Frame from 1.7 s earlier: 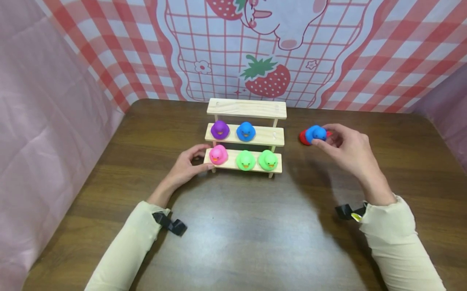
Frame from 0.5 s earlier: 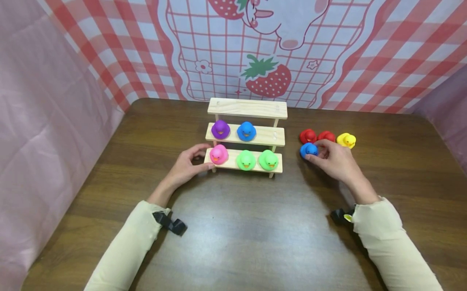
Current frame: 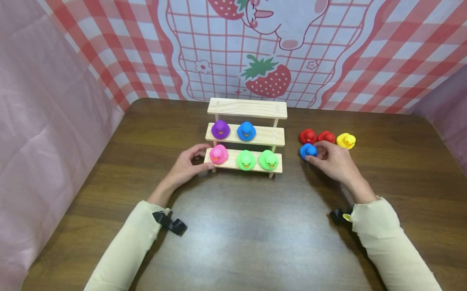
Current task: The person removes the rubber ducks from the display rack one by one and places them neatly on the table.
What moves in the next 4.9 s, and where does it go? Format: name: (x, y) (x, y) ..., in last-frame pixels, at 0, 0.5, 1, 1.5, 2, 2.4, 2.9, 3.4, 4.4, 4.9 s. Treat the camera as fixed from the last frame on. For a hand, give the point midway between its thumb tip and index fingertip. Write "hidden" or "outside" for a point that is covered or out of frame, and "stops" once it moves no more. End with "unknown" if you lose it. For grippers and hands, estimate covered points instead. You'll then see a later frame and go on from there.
right hand: (313, 153) (316, 149) (322, 141) (313, 128) (291, 121) (273, 122) (257, 126) (251, 130) (249, 131) (257, 129)

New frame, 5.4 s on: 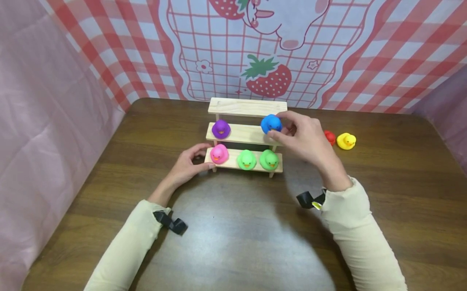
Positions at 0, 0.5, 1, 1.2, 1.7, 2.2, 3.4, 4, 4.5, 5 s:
blue rubber duck: (271, 124) (293, 128) (312, 133) (319, 134) (331, 141) (333, 150) (329, 154) stops
right hand: (276, 127) (297, 130) (317, 134) (324, 136) (337, 142) (337, 151) (333, 153) (348, 146) (338, 134) (312, 126)

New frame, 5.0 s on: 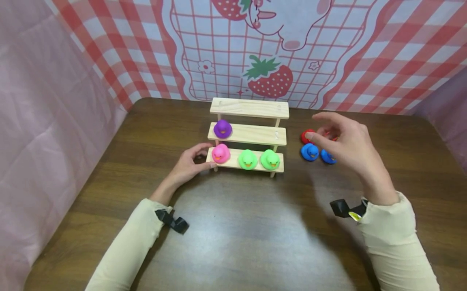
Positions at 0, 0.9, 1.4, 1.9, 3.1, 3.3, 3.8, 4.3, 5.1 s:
purple rubber duck: (223, 129) (223, 129) (223, 129) (223, 129) (223, 129) (224, 128) (232, 127) (246, 127) (276, 131)
right hand: (313, 126) (267, 121) (248, 122) (232, 125) (226, 128) (226, 128) (234, 127) (249, 129) (281, 133)

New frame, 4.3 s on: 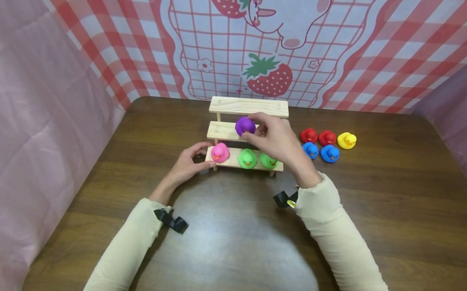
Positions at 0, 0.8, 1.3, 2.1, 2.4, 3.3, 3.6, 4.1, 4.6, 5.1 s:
purple rubber duck: (245, 126) (276, 130) (301, 133) (328, 138) (339, 140) (356, 148) (356, 150) (351, 154) stops
right hand: (248, 128) (280, 132) (304, 135) (332, 139) (342, 142) (360, 148) (359, 150) (356, 153) (355, 154) (362, 150)

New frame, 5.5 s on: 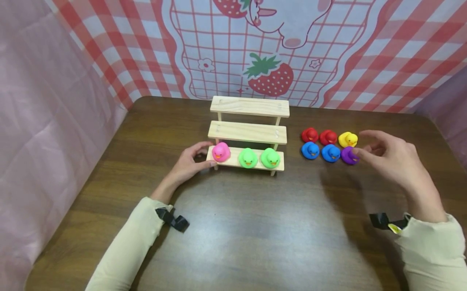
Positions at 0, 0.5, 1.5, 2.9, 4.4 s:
green rubber duck: (270, 158) (270, 158) (270, 158) (270, 157) (314, 149)
right hand: (358, 143) (341, 141) (293, 142) (274, 159) (319, 153)

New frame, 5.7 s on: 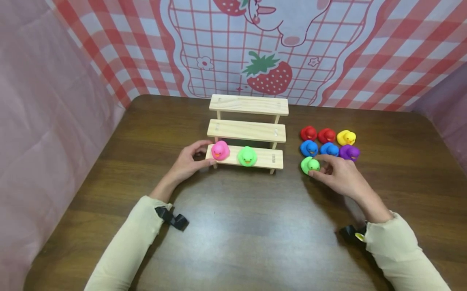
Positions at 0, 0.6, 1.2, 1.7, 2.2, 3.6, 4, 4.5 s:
right hand: (314, 165) (313, 166) (318, 155) (301, 152) (284, 146) (251, 154) (249, 157) (249, 158)

